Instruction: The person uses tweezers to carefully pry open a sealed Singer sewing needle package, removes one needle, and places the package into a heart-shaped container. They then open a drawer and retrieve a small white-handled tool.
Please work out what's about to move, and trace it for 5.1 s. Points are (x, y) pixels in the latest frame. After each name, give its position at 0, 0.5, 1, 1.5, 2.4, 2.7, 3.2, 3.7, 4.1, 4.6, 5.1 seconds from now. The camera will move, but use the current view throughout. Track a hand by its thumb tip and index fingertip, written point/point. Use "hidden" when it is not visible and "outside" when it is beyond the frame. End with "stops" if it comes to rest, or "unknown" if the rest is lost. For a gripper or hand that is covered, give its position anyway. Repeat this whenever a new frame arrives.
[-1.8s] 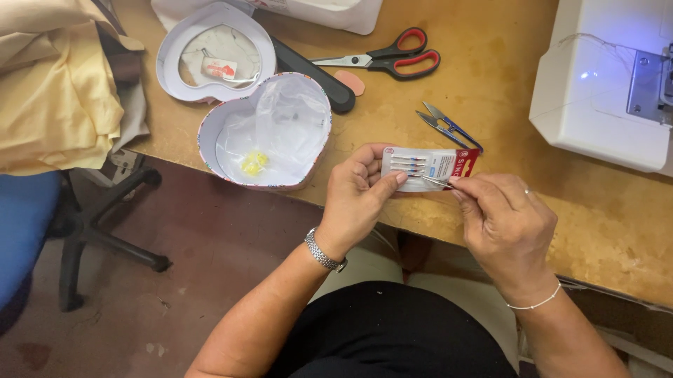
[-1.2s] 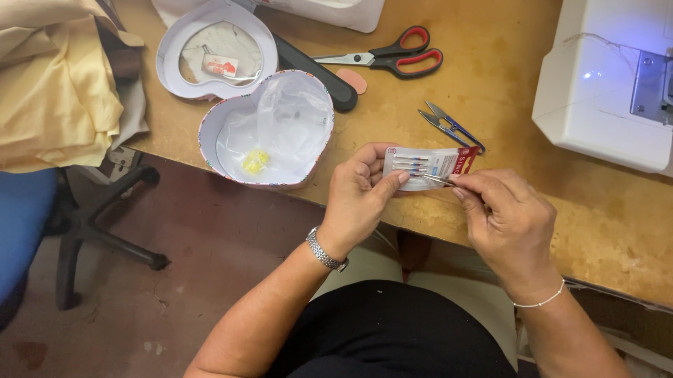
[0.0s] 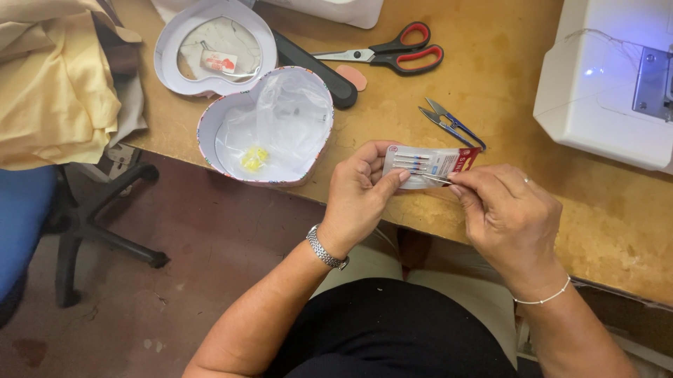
Singer needle package: (430, 167) (430, 167) (427, 136) (421, 141) (438, 130) (434, 124) (428, 121) (417, 124) (431, 139) (430, 158) (431, 165)
metal tweezers: (455, 185) (500, 193) (459, 157) (467, 165) (447, 169) (477, 192) (473, 198) (483, 187) (508, 192) hidden hidden
left hand: (407, 172)/(406, 154) (407, 171)/(406, 153) (396, 144)/(395, 98) (395, 148)/(402, 143) (412, 138)/(418, 138) (401, 137)/(414, 132) (398, 135)/(409, 133) (394, 131)/(386, 136) (405, 141)/(394, 157) (415, 158)/(397, 171) (422, 173)/(416, 157)
right hand: (457, 177)/(458, 180) (452, 190)/(488, 153) (435, 149)/(436, 142) (429, 165)/(468, 114) (449, 201)/(447, 176) (468, 214)/(450, 194) (464, 227)/(439, 220) (492, 213)/(491, 184) (520, 205)/(521, 186) (450, 166)/(442, 156) (428, 176)/(441, 166)

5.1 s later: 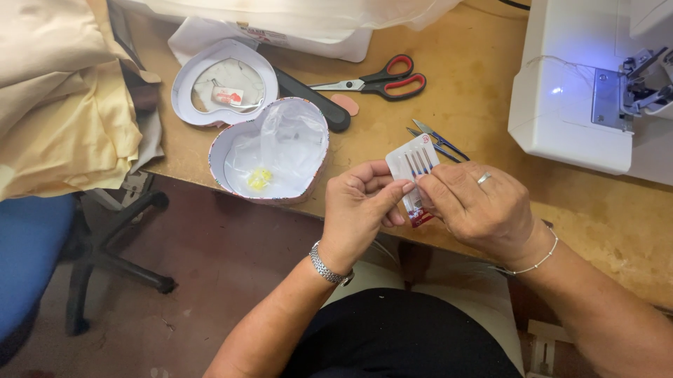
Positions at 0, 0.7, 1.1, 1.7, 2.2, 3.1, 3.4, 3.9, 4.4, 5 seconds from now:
Singer needle package: (419, 177) (416, 177) (406, 177) (400, 171) (400, 173) (400, 170) (400, 171) (400, 171) (400, 171) (396, 176)
blue thread snips: (441, 143) (441, 143) (428, 142) (418, 182) (413, 181) (417, 197) (418, 197) (418, 195) (450, 185) (454, 138)
left hand: (411, 185)/(405, 171) (400, 182)/(397, 175) (393, 181)/(389, 176) (392, 181)/(385, 172) (394, 180)/(387, 169) (388, 180)/(385, 169) (385, 181)/(384, 170) (389, 182)/(388, 170) stops
right hand: (415, 186)/(426, 177) (467, 170)/(458, 154) (452, 152)/(441, 137) (422, 188)/(428, 166) (411, 191)/(420, 164) (415, 201)/(425, 187) (412, 198)/(427, 189) (410, 192)/(428, 190) (438, 182)/(459, 167) (404, 181)/(398, 171)

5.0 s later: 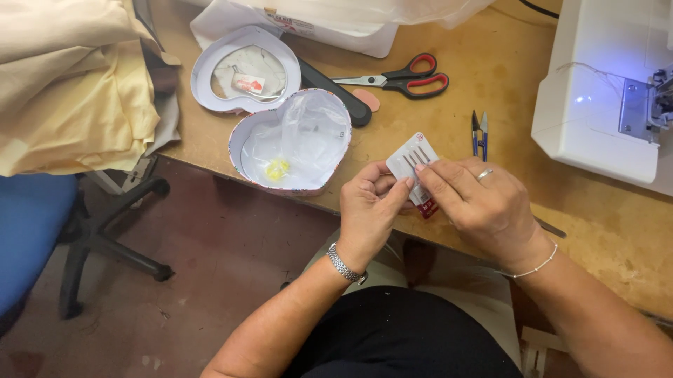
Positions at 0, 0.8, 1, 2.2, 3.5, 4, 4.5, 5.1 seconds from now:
left hand: (411, 178)/(409, 167) (411, 180)/(410, 166) (410, 181)/(409, 165) (411, 177)/(406, 174) (404, 180)/(392, 170) (407, 181)/(394, 172) (409, 183)/(399, 167) (408, 182)/(397, 167)
right hand: (427, 179)/(421, 169) (426, 182)/(424, 176) (421, 183)/(423, 177) (459, 165)/(447, 155) (412, 183)/(420, 183) (424, 182)/(432, 182) (421, 184)/(426, 183) (420, 184)/(426, 182)

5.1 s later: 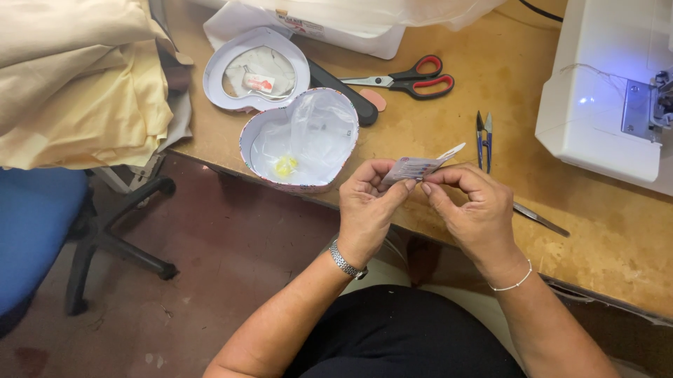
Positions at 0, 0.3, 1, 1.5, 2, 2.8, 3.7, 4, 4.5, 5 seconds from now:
Singer needle package: (417, 169) (421, 172) (427, 174) (427, 163) (443, 164) (442, 172) stops
left hand: (412, 180)/(402, 165) (417, 182)/(408, 169) (417, 190)/(414, 179) (432, 177)/(422, 152) (444, 178)/(441, 157) (441, 187)/(444, 168) (442, 181)/(435, 159) (442, 184)/(434, 162) (438, 185)/(431, 164) (437, 181)/(424, 162)
right hand: (425, 182)/(430, 180) (426, 183)/(433, 182) (439, 181)/(448, 189) (444, 178)/(446, 171) (449, 186)/(454, 179) (446, 193)/(451, 190) (453, 186)/(455, 183) (457, 188)/(455, 184) (453, 188)/(448, 183) (452, 185)/(455, 182)

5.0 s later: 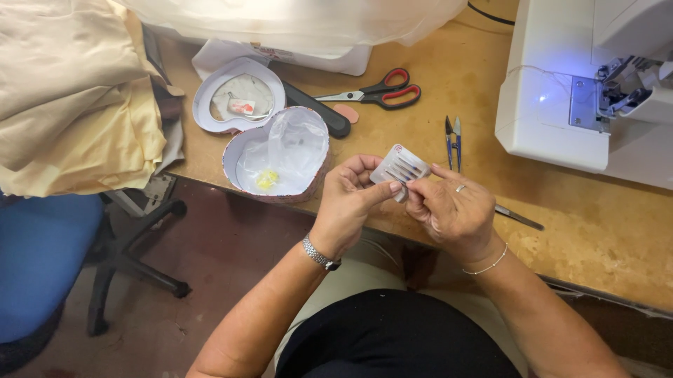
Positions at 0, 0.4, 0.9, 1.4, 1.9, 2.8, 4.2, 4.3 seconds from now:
Singer needle package: (402, 172) (399, 173) (406, 170) (398, 169) (396, 173) (397, 161) stops
metal tweezers: (508, 212) (508, 212) (517, 196) (432, 190) (431, 187) (433, 177) (428, 175) (428, 174)
left hand: (403, 184)/(391, 167) (392, 178)/(379, 161) (393, 175)/(381, 160) (389, 178)/(380, 163) (391, 183)/(384, 166) (392, 170)/(384, 154) (394, 167)/(384, 151) (395, 165)/(385, 148)
right hand: (410, 187)/(414, 184) (420, 193)/(428, 178) (524, 210)/(519, 175) (420, 189)/(413, 179) (418, 186)/(415, 182) (415, 178)/(419, 176) (416, 172)/(412, 175) (418, 169)/(413, 173)

